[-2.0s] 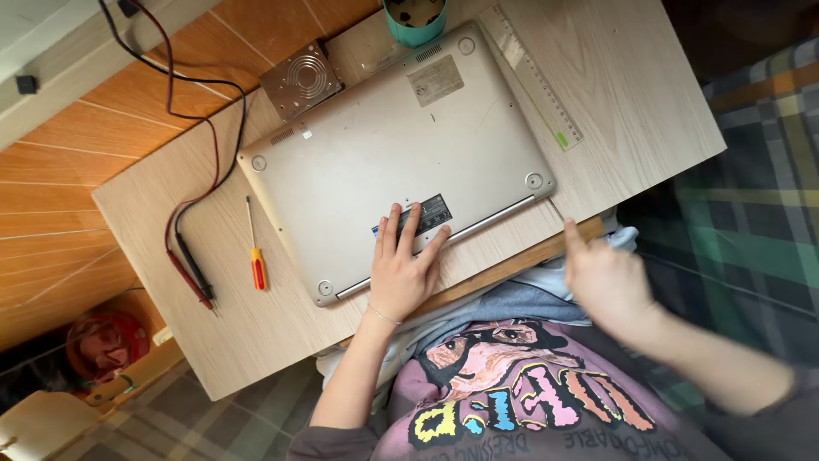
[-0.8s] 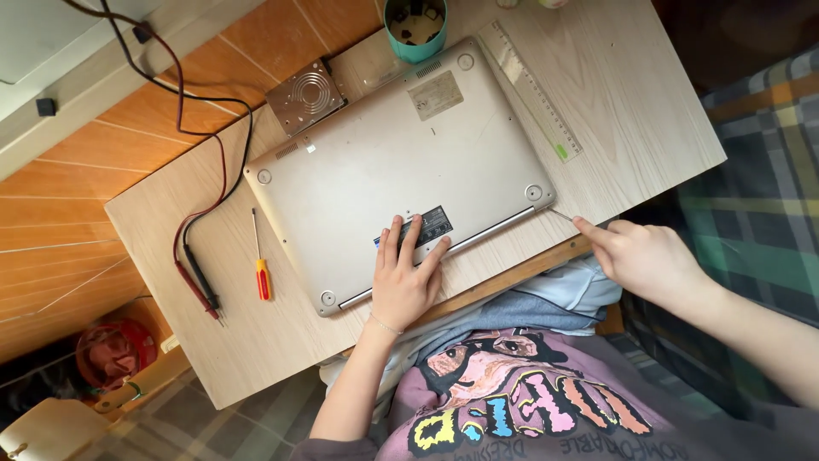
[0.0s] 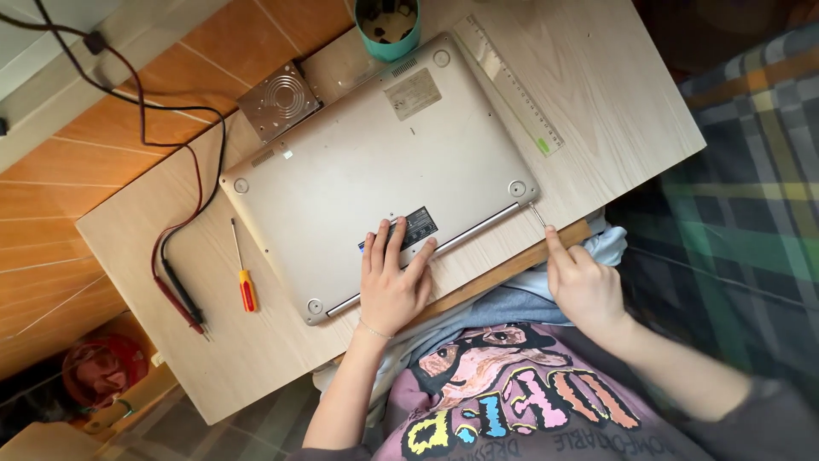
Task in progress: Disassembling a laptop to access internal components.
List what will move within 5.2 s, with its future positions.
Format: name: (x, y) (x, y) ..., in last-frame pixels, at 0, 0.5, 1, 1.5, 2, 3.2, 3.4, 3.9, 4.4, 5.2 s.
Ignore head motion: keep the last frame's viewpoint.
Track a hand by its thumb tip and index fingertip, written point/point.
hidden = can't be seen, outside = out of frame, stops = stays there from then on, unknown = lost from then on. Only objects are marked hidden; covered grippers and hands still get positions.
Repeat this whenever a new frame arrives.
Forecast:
yellow and blue screwdriver: (545, 225) (588, 225) (579, 222) (572, 211) (564, 212) (570, 234) (570, 235) (543, 222) (544, 215) (534, 205)
right hand: (552, 258)/(550, 228) (582, 231)/(567, 214) (583, 234)/(571, 215) (584, 220)/(573, 205) (584, 226)/(570, 208) (562, 234)/(553, 214) (564, 235)/(555, 216) (547, 244)/(542, 221) (554, 235)/(546, 216) (545, 226)/(535, 206)

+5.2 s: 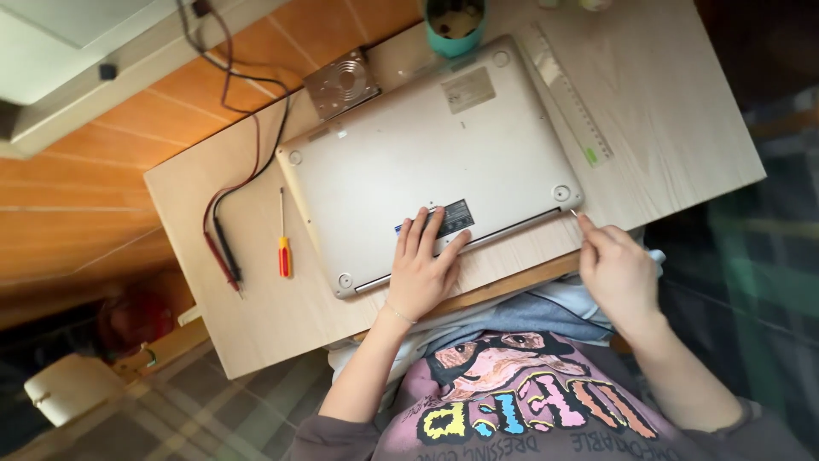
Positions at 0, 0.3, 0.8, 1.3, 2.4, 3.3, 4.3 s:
silver laptop bottom cover: (429, 166) (425, 168) (421, 175) (421, 175) (411, 175) (407, 140) (429, 232)
yellow and blue screwdriver: (578, 218) (576, 216) (629, 277) (412, 289) (305, 281) (247, 261) (212, 326)
left hand: (453, 256)/(466, 229) (448, 258)/(459, 231) (401, 306)/(397, 285) (394, 277)/(414, 273) (309, 288)/(313, 281) (258, 259)/(274, 252) (253, 303)/(237, 296)
right hand: (587, 240)/(579, 219) (590, 235)/(580, 219) (613, 279)/(614, 256) (435, 309)/(425, 276) (605, 174)/(589, 153) (605, 85)/(615, 87) (597, 160)/(622, 106)

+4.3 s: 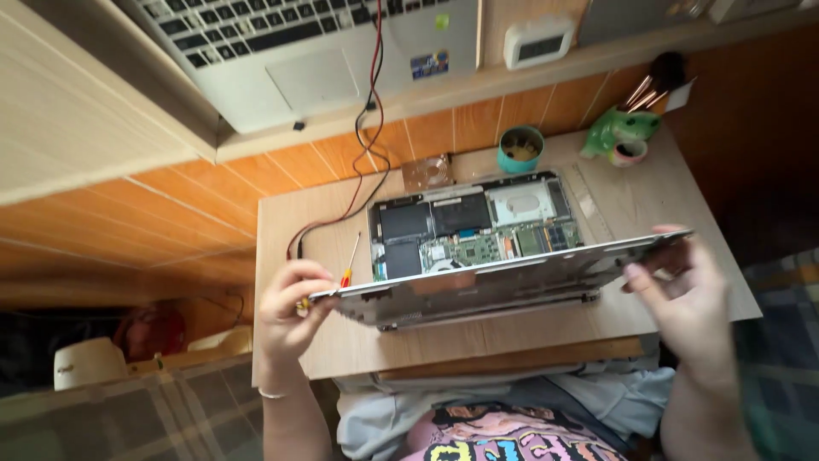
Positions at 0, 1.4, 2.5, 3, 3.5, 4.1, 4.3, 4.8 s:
silver laptop bottom cover: (493, 282) (373, 312) (138, 110) (148, 92) (156, 90) (202, 79) (218, 71) (270, 44)
yellow and blue screwdriver: (305, 303) (186, 407) (7, 241) outside (1, 186) (37, 140) (52, 129) (97, 84)
left hand: (338, 298)/(332, 286) (225, 383)/(234, 373) (15, 212)/(47, 198) (11, 176)/(35, 167) (12, 161)/(46, 158) (54, 121)/(87, 118) (64, 108)/(106, 113) (107, 61)/(138, 79)
right hand: (631, 267)/(654, 232) (496, 261)/(490, 267) (371, 101)/(391, 71) (357, 100)/(369, 84) (355, 99)/(372, 89) (364, 107)/(375, 102) (365, 110)/(378, 102) (411, 115)/(396, 94)

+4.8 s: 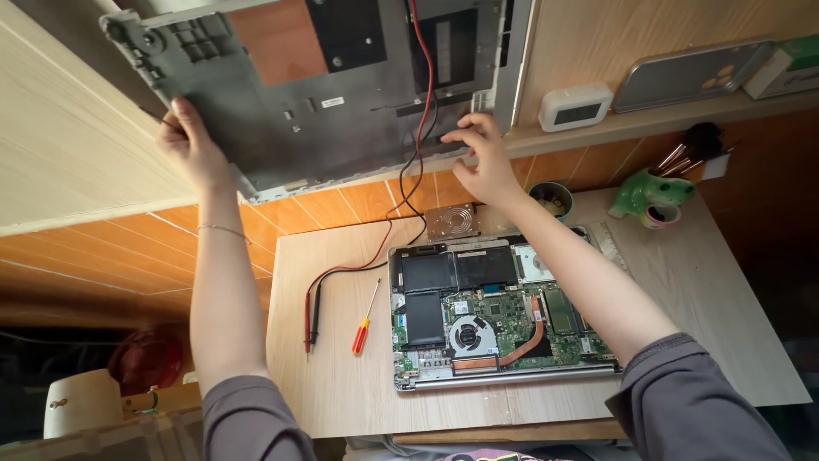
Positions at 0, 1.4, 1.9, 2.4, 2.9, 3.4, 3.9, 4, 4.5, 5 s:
silver laptop bottom cover: (326, 90) (344, 81) (334, 163) stops
laptop body: (499, 310) (499, 310) (499, 310) (506, 299) (509, 304) (516, 313) (527, 332) (527, 331) (527, 341) (521, 343)
yellow and blue screwdriver: (166, 123) (214, 94) (253, 265) (380, 323) (375, 348) stops
left hand: (179, 102)/(202, 118) (214, 88)/(197, 110) (286, 251)/(280, 242) (379, 348)/(374, 323) (418, 360)/(398, 335) (430, 376)/(420, 356) (435, 314)/(430, 290) (442, 280)/(435, 259) (437, 302)/(425, 283) (449, 305)/(432, 286)
right hand: (458, 163)/(446, 143) (458, 170)/(450, 143) (489, 274)/(484, 262) (619, 353)/(618, 348) (618, 362)/(633, 345) (613, 369)/(638, 344) (609, 460)/(612, 444) outside/(557, 459) (526, 448)/(507, 457) (500, 441)/outside

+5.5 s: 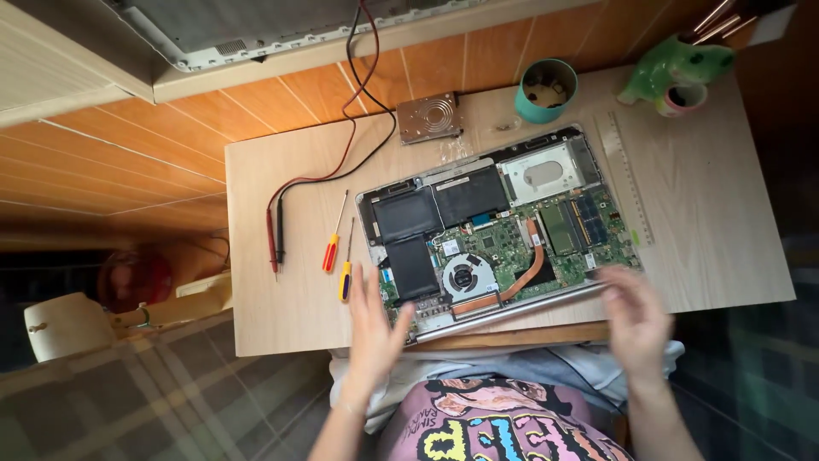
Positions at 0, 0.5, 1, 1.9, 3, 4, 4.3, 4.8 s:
yellow and blue screwdriver: (347, 266) (347, 266) (347, 266) (339, 273) (346, 299) (342, 301) (346, 299) (351, 298)
left hand: (412, 306)/(373, 266) (422, 304)/(390, 278) (277, 292)/(252, 283) (327, 291)/(323, 273) (348, 306)/(343, 290) (331, 321)/(340, 300) (337, 317)/(338, 302) (356, 314)/(351, 302)
right hand: (606, 291)/(604, 275) (610, 263)/(628, 249) (559, 301)/(605, 238) (548, 299)/(603, 243) (538, 305)/(594, 239) (412, 336)/(406, 276) (410, 334)/(405, 276) (411, 328)/(404, 278)

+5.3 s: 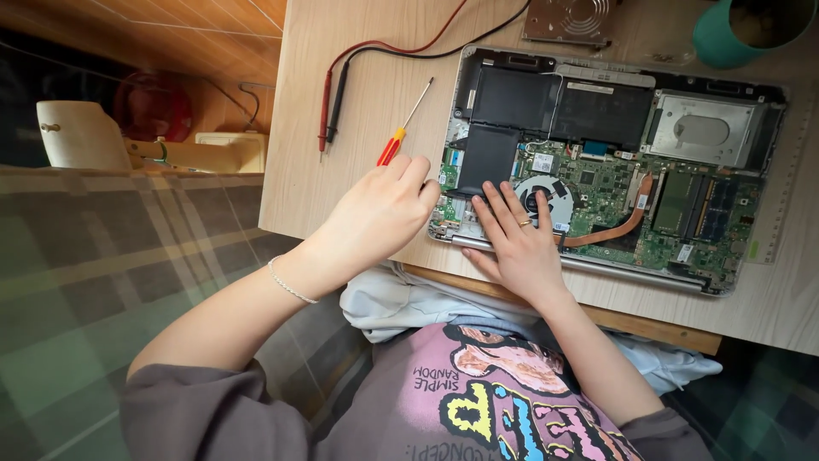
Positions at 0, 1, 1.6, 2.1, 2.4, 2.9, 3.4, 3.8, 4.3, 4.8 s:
yellow and blue screwdriver: (438, 195) (423, 149) stops
red and yellow screwdriver: (401, 133) (401, 133) (390, 191) (432, 192) hidden hidden hidden hidden hidden hidden
left hand: (417, 206)/(416, 198) (423, 167)/(411, 159) (397, 192)/(391, 177) (406, 206)/(411, 196) (415, 204)/(415, 196) (414, 205)/(417, 197) (430, 231)/(429, 223) (431, 228)/(429, 218) (450, 211)/(436, 209) (457, 206)/(461, 192)

